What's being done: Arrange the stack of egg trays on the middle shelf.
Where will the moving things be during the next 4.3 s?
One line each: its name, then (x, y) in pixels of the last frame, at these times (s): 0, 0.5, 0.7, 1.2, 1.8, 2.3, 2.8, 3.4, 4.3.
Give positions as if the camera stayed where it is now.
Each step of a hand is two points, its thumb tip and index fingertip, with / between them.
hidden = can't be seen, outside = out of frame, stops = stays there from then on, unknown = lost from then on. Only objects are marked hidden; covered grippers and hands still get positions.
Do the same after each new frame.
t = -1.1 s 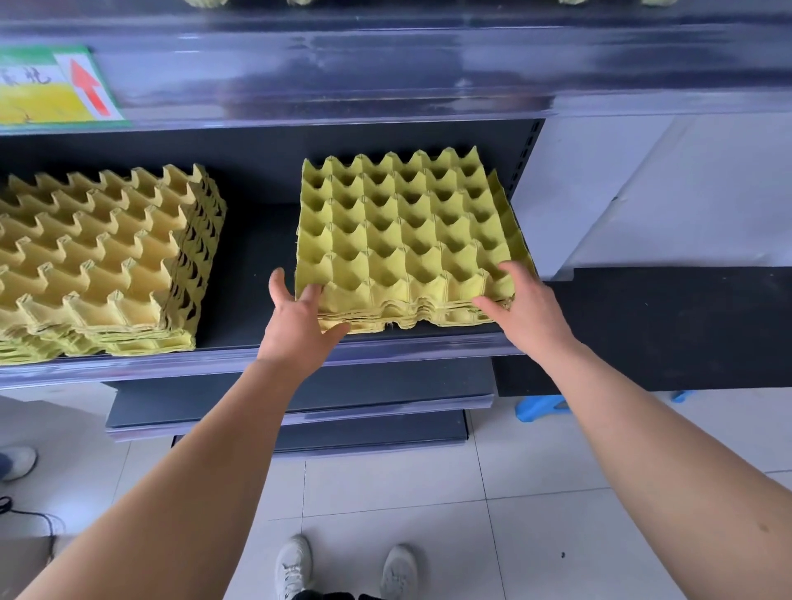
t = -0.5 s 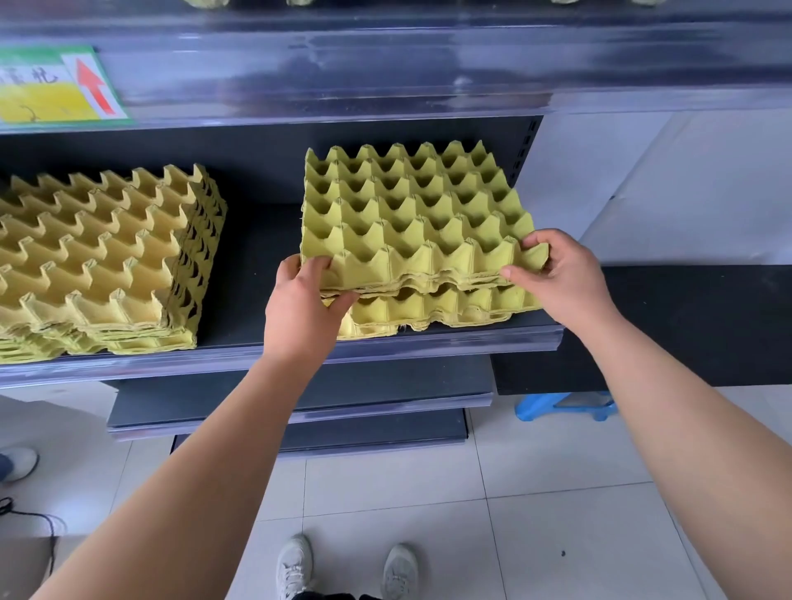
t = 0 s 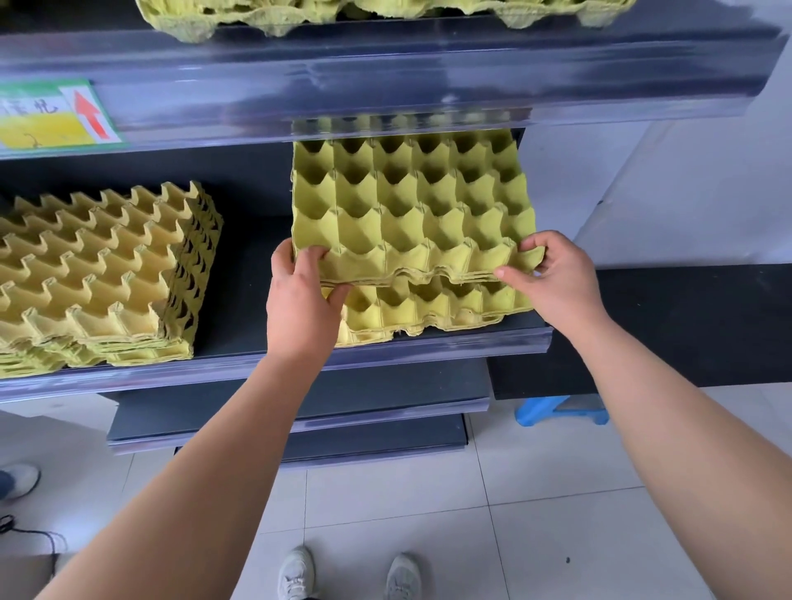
stack of yellow-green egg trays: (408, 202) (432, 236) (430, 240) (417, 224) (392, 239) (392, 244) (389, 247) (384, 244) (379, 249)
left hand: (346, 285)/(321, 252) (384, 314)/(359, 289) (385, 321)/(359, 295) (361, 310)/(341, 280) (339, 321)/(318, 294) (353, 324)/(320, 305) (361, 331)/(314, 294) (339, 294)/(294, 262) (308, 313)/(291, 290)
right hand: (494, 269)/(517, 249) (516, 289)/(533, 268) (512, 294)/(528, 260) (501, 285)/(519, 248) (470, 294)/(489, 257) (465, 293)/(494, 249) (461, 298)/(492, 262) (453, 292)/(490, 247) (457, 304)/(477, 286)

